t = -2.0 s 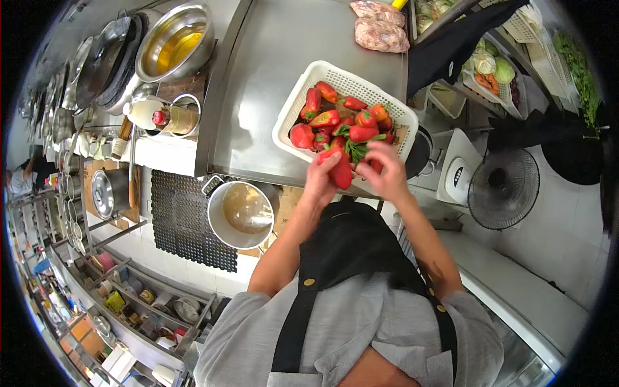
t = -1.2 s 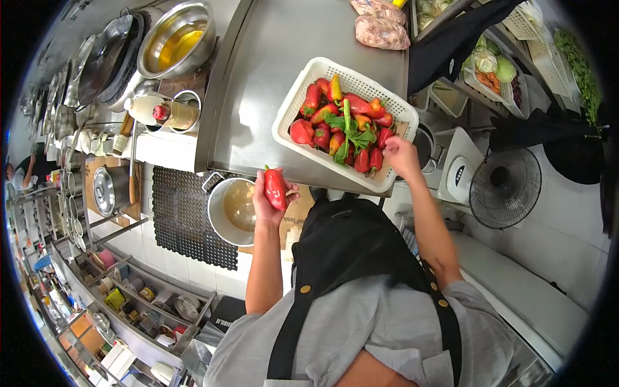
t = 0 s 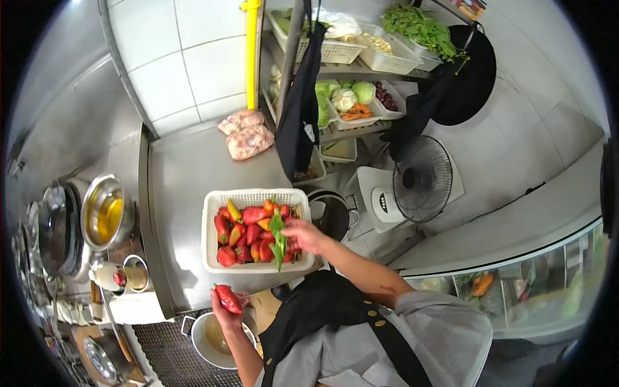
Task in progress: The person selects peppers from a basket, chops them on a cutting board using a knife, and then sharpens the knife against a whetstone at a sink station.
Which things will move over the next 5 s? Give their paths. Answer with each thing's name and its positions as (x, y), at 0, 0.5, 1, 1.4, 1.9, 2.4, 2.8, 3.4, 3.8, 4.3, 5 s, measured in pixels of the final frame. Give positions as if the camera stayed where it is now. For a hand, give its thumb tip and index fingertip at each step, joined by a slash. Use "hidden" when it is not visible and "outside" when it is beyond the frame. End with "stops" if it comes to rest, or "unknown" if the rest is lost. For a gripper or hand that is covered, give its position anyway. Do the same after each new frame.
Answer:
large red pepper: (228, 299) (235, 306) (243, 311) (244, 321) (234, 320) (238, 307) (241, 310) (243, 310) (241, 316) (239, 326) (244, 348)
green leafy sprig: (278, 238) (449, 35) hidden hidden hidden hidden hidden hidden hidden hidden hidden
plump red pepper: (226, 256) (226, 256) (226, 256) (225, 255) (247, 226) (260, 223) (244, 223) (235, 245) stops
left hand: (209, 290)/(228, 287) (215, 298)/(235, 295) (225, 302)/(242, 300) (225, 314)/(239, 310) (215, 312)/(232, 309) (222, 296)/(237, 296) (224, 300)/(240, 299) (227, 300)/(240, 299) (227, 307)/(239, 305) (223, 319)/(235, 316) (226, 346)/(237, 340)
right hand: (282, 230)/(276, 227) (445, 39)/(447, 46) (263, 240)/(259, 232) (231, 260)/(217, 254) (253, 223)/(253, 220) (273, 216)/(272, 219) (262, 223)/(260, 224) (259, 218)/(256, 207) (253, 254)/(250, 252) (240, 221)/(245, 213) (227, 210)/(222, 204)

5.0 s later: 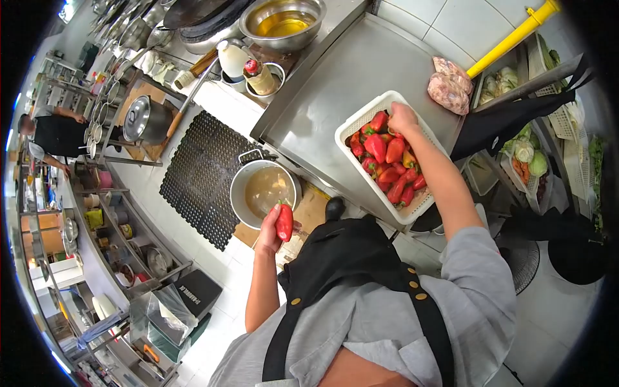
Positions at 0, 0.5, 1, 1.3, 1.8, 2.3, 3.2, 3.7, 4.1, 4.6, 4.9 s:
large red pepper: (284, 222) (324, 191) (345, 197) (342, 194) (333, 189) (350, 201) (319, 203) (299, 204) (305, 204) (294, 199) (300, 198)
orange pepper: hidden (425, 142) (401, 197) (401, 197) (402, 193) (372, 195) (341, 195) (320, 194) (326, 193) (313, 186) (320, 184)
small red pepper: hidden hidden hidden hidden hidden hidden hidden hidden hidden (405, 151) (431, 167)
plump red pepper: (375, 147) (375, 147) (375, 147) (375, 147) (375, 147) (375, 147) (368, 141) (409, 172) stops
left hand: (275, 205)/(287, 210) (319, 172)/(334, 181) (345, 181)/(355, 183) (333, 179)/(351, 175) (335, 181)/(345, 174) (341, 188)/(365, 186) (307, 196)/(330, 187) (286, 199)/(309, 187) (292, 203)/(314, 188) (280, 194)/(302, 180) (283, 193)/(310, 180)
right hand: (394, 118)/(394, 110) (437, 140)/(437, 131) (417, 184)/(419, 176) (416, 168)/(418, 166) (399, 198)/(408, 181) (377, 198)/(385, 185) (364, 149)/(373, 130) (417, 166)/(415, 160) (367, 124)/(381, 109) (416, 156)/(406, 140) (440, 171)/(432, 159)

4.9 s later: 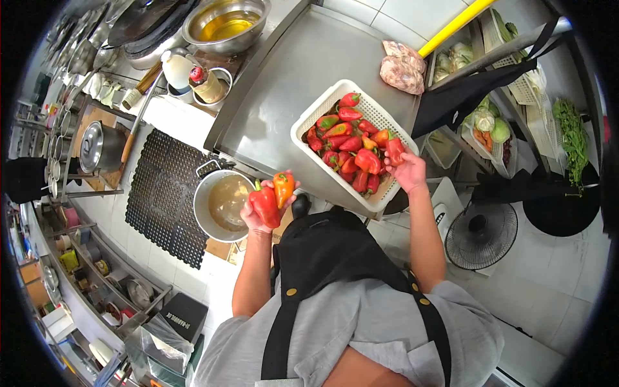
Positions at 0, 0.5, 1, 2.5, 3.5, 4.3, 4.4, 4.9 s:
white plastic basket: (354, 145) (354, 145) (354, 145) (547, 179) (545, 137) stops
large red pepper: (265, 205) (291, 182) (261, 202) (316, 179) (338, 269) (224, 320) (218, 330) (181, 366)
orange pepper: (283, 188) (306, 166) (279, 183) (338, 168) (340, 242) (219, 301) (209, 312) (167, 352)
small red pepper: (395, 151) (316, 179) (283, 201) (336, 186) (354, 254) (235, 311) (224, 319) (175, 355)
plump red pepper: (368, 161) (368, 161) (368, 161) (551, 202) hidden hidden hidden hidden
left hand: (247, 203)/(272, 185) (265, 175)/(291, 161) (233, 197)/(267, 181) (298, 162)/(326, 163) (313, 277)/(334, 242) (207, 327)/(213, 305) (203, 338)/(206, 316) (184, 379)/(170, 357)
right hand: (405, 154)/(394, 142) (315, 196)/(327, 180) (390, 222)/(390, 216) (545, 237)/(547, 229) (552, 123)/(551, 118) (299, 244)/(292, 235) (281, 229)/(272, 220) (180, 284)/(176, 285)

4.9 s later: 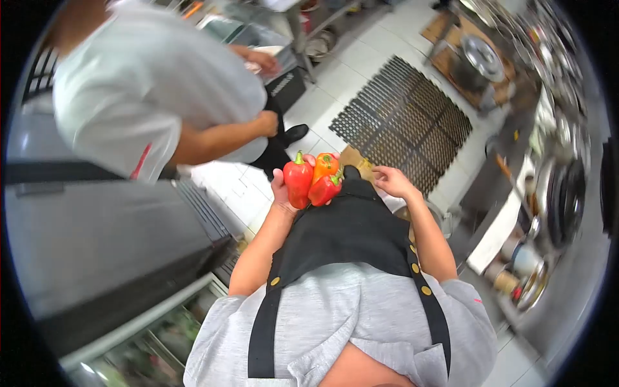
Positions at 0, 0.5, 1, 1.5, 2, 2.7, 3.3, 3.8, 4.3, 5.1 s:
large red pepper: (298, 182) (221, 277) (170, 233) (122, 166) (102, 97) (118, 60) outside outside outside outside
orange pepper: (326, 166) (220, 252) (173, 214) (127, 154) (109, 87) (124, 55) outside outside outside outside
small red pepper: (325, 190) (254, 244) (201, 210) (153, 159) (117, 92) (132, 62) outside outside outside outside
left hand: (270, 173)/(313, 164) (213, 278)/(220, 255) (168, 238)/(175, 217) (121, 174)/(128, 158) (101, 101)/(108, 90) (115, 64)/(123, 57) outside outside outside outside
right hand: (378, 184)/(374, 171) (352, 194)/(349, 188) (282, 167)/(286, 162) (189, 106)/(187, 105) (223, 124)/(225, 125) (159, 31)/(160, 29) (195, 34)/(200, 35) outside unknown

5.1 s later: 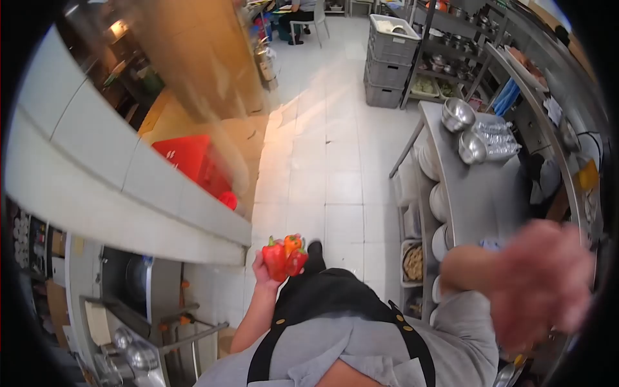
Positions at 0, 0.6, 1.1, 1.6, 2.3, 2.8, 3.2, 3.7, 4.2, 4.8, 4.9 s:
large red pepper: (275, 260) (321, 82) (326, 36) (327, 18) (349, 1) outside (397, 6) (403, 10) stops
orange pepper: (292, 245) (332, 73) (334, 31) (331, 14) outside outside outside outside (391, 0) stops
small red pepper: (296, 262) (335, 98) (335, 51) (333, 28) hidden hidden hidden (404, 8) stops
left hand: (255, 251)/(283, 244) (312, 69)/(326, 73) (319, 29)/(329, 31) (324, 12)/(329, 14) outside outside outside outside (391, 1)/outside stops
right hand: (536, 353)/(551, 326) (352, 73)/(345, 68) (354, 22)/(350, 19) (335, 14)/(337, 14) outside outside (394, 4)/(399, 5) (391, 2)/(394, 2) (386, 0)/(388, 2) stops

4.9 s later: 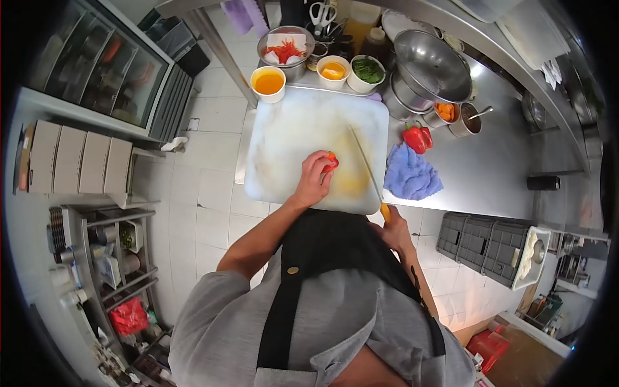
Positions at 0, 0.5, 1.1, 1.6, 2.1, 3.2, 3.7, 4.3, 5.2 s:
orange pepper: (330, 163) (329, 170) (333, 174) (330, 174) (331, 169) (332, 167) (333, 168) (294, 166) (312, 161)
yellow-handled knife: (369, 172) (355, 153) (352, 157) (353, 151) (346, 175) (332, 155) (330, 146) (362, 145) (350, 176)
left hand: (331, 173)/(331, 163) (330, 179)/(329, 168) (327, 187)/(332, 179) (328, 180)/(332, 166) (328, 177)/(333, 161) (326, 177)/(332, 159) (326, 177)/(331, 160) (353, 148)/(353, 143) (312, 168)/(309, 153)
right hand: (371, 225)/(386, 208) (375, 191)/(384, 179) (339, 183)/(341, 170) (361, 198)/(374, 183) (365, 220)/(374, 210) (350, 198)/(359, 191) (343, 188)/(353, 180) (373, 186)/(382, 171) (371, 217)/(375, 201)

